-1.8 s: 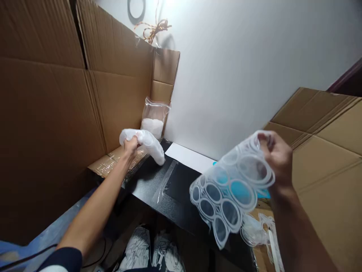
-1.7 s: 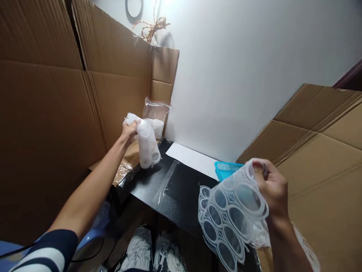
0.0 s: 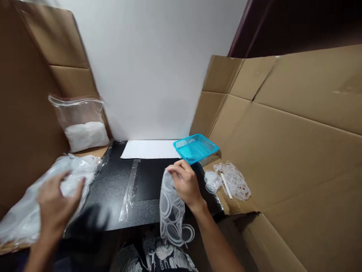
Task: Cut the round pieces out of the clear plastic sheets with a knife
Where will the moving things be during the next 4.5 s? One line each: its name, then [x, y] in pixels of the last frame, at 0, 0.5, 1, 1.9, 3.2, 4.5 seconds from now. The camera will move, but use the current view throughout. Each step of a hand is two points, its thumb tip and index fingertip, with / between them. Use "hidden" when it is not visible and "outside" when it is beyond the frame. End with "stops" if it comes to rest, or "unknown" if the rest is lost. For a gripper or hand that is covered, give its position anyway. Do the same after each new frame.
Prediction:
clear plastic sheet with rings: [173, 208] [142, 250] outside [153, 189] [151, 182] [147, 183]
left hand: [86, 179]/[79, 170] [127, 243]/[131, 228] outside [135, 154]/[132, 149] [158, 196]/[155, 180] [179, 185]/[173, 172]
right hand: [169, 169]/[164, 171] [148, 242]/[151, 211] outside [172, 148]/[171, 144] [182, 203]/[179, 188] [241, 189]/[240, 182]

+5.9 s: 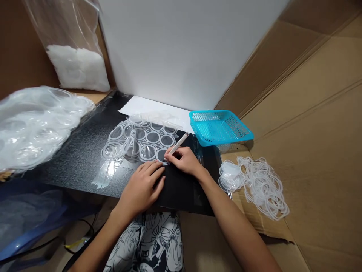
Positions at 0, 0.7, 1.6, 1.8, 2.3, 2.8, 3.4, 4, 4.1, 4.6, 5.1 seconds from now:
clear plastic sheet with rings: [141, 141] [139, 144] [134, 149] [136, 149] [137, 151] [138, 151] [139, 145] [141, 145] [141, 145] [140, 146] [142, 154]
white craft knife: [178, 145] [214, 139] [169, 154] [167, 156] [214, 144] [257, 182] [166, 143] [157, 150] [157, 150] [150, 165] [253, 167]
clear round plastic piece: hidden hidden hidden [153, 160] [196, 134] [219, 164] [216, 162] stops
clear round plastic piece: hidden hidden hidden hidden hidden hidden hidden hidden hidden [144, 162] [226, 165]
left hand: [163, 177]/[168, 169] [164, 181]/[167, 174] [150, 187]/[156, 175] [150, 185]/[155, 173] [151, 187]/[155, 174] [153, 204]/[160, 193] [140, 185]/[145, 170] [142, 184]/[146, 170] [142, 184]/[146, 170] [144, 182]/[147, 169] [129, 186]/[134, 184]
right hand: [164, 155]/[165, 159] [212, 137]/[205, 131] [153, 161]/[153, 162] [152, 164]/[149, 165] [203, 136]/[198, 130] [228, 176]/[220, 171] [153, 153]/[155, 152] [144, 159]/[144, 161] [144, 158]/[144, 161] [147, 160]/[141, 155] [235, 166]/[229, 165]

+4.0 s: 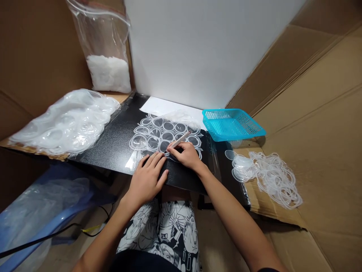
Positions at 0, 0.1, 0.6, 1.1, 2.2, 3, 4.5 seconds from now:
clear plastic sheet with rings: [166, 136] [166, 136] [165, 137] [170, 142] [169, 141] [167, 145] [166, 141]
white craft knife: [178, 141] [178, 141] [171, 155] [268, 156] [170, 149] [255, 171] [158, 137]
clear round plastic piece: hidden hidden [166, 152] [242, 155] hidden hidden hidden
left hand: [166, 169]/[169, 158] [166, 170]/[169, 159] [168, 168]/[169, 158] [160, 168]/[162, 167] [160, 173]/[163, 162] [148, 167]/[154, 165] [147, 174]/[150, 161]
right hand: [168, 148]/[167, 151] [168, 148]/[167, 150] [169, 150]/[164, 146] [250, 155]/[244, 155] [160, 155]/[158, 156] [244, 170]/[238, 171] [145, 147]/[145, 149]

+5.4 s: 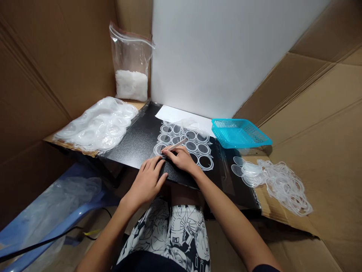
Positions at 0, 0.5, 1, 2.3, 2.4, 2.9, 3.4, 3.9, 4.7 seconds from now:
white craft knife: [176, 145] [173, 146] [167, 148] [173, 129] [172, 131] [171, 136] [180, 134] [179, 141] [191, 138]
left hand: [166, 172]/[166, 161] [166, 173]/[166, 161] [167, 170]/[166, 160] [166, 159]/[166, 150] [166, 157]/[164, 150] [168, 156]/[165, 147] [167, 157]/[170, 149] [168, 157]/[172, 150] [177, 160]/[183, 153]
right hand: [164, 151]/[161, 153] [164, 152]/[161, 153] [167, 144]/[163, 143] [162, 136]/[162, 138] [163, 138]/[163, 140] [169, 132]/[164, 131] [170, 139]/[168, 142] [170, 144]/[167, 145] [180, 143]/[178, 146]

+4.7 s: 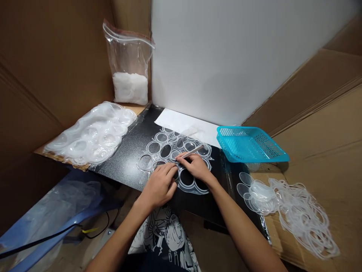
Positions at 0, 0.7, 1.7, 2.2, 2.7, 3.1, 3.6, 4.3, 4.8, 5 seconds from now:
white craft knife: [190, 153] [213, 158] [204, 161] [217, 153] [218, 169] [209, 186] [267, 190] [219, 161] [210, 172] [210, 173]
clear round plastic piece: [177, 156] [195, 149] hidden hidden hidden hidden hidden hidden hidden hidden
clear round plastic piece: hidden [187, 162] [187, 162] [204, 151] hidden hidden hidden hidden hidden hidden
clear round plastic piece: hidden hidden hidden [201, 169] [201, 169] [202, 169] [255, 183] hidden hidden hidden
left hand: [173, 179]/[180, 170] [173, 179]/[177, 169] [187, 187]/[191, 178] [186, 187]/[190, 178] [197, 202]/[206, 191] [196, 199]/[204, 190] [195, 202]/[204, 197] [200, 196]/[201, 177] stops
right hand: [178, 158]/[175, 160] [200, 154]/[196, 152] [189, 166]/[186, 167] [211, 150]/[204, 146] [203, 173]/[199, 173] [201, 179]/[196, 176] [257, 174]/[251, 172] [203, 164]/[201, 163] [201, 169]/[197, 167] [205, 165]/[198, 161]

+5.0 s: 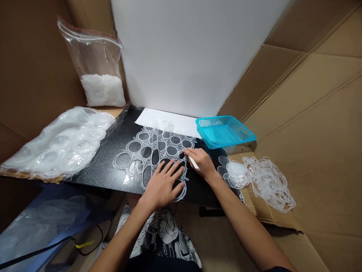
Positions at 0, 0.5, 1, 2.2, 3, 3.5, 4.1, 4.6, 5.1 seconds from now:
clear plastic sheet with rings: [156, 159] [157, 160] [154, 160] [154, 160] [156, 161] [154, 160] [156, 160] [161, 167] [162, 166]
white craft knife: [192, 162] [241, 160] [187, 142] [245, 165] [170, 141] [162, 151] [244, 169] [162, 133] [164, 141]
clear round plastic piece: [183, 153] [223, 154] hidden hidden hidden hidden hidden hidden hidden
left hand: [184, 183]/[185, 167] [181, 184]/[184, 172] [176, 174]/[176, 161] [174, 172]/[176, 164] [161, 166]/[160, 155] [161, 167]/[160, 155] [166, 177]/[166, 161] [172, 184]/[169, 169] [154, 165]/[155, 157]
right hand: [187, 155]/[181, 153] [230, 157]/[224, 157] [175, 150]/[174, 151] [231, 166]/[228, 169] [159, 146]/[158, 150] [160, 147]/[156, 147] [236, 173]/[236, 179] [151, 142]/[151, 146] [154, 149]/[153, 152]

